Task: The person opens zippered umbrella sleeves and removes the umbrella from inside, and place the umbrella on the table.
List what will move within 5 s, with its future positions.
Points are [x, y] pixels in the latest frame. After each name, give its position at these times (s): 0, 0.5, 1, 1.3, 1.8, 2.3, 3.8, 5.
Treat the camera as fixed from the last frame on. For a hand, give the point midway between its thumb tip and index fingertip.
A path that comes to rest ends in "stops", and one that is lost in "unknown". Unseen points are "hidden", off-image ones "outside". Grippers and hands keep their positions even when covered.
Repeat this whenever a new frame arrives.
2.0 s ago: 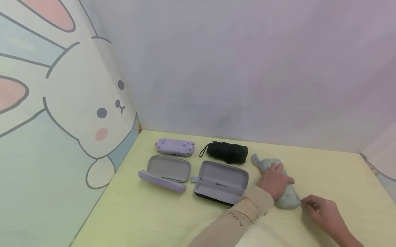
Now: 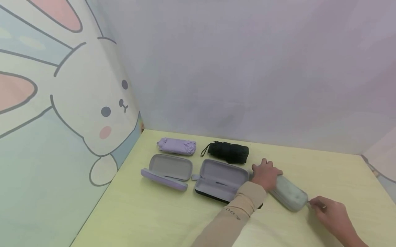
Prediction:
right hand: [317, 209] [318, 211] [319, 211] [318, 211] [318, 213] [316, 213] [305, 210] [285, 205]

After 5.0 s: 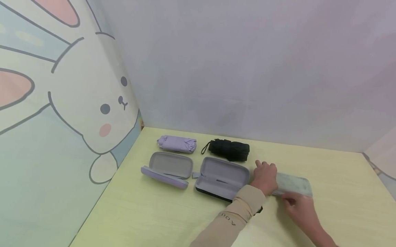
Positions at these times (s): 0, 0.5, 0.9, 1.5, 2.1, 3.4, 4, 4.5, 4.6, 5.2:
pale green zippered umbrella case: [284, 185] [284, 184] [283, 184] [285, 184] [287, 192] [286, 201] stops
left hand: [276, 182] [276, 181] [275, 182] [276, 184] [284, 192] [282, 233] stops
right hand: [286, 203] [281, 200] [282, 200] [314, 194] [322, 183] [287, 187] [284, 188] [286, 187] [287, 187] [294, 180]

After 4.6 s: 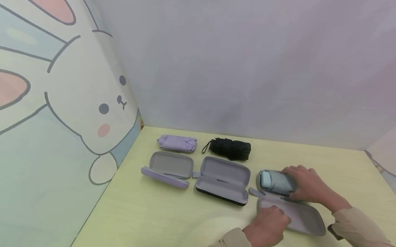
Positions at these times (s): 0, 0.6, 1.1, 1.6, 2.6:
light blue folded umbrella: [283, 183] [286, 176] [291, 164] [286, 158] hidden
right hand: [289, 186] [296, 180] [300, 168] [293, 161] unknown

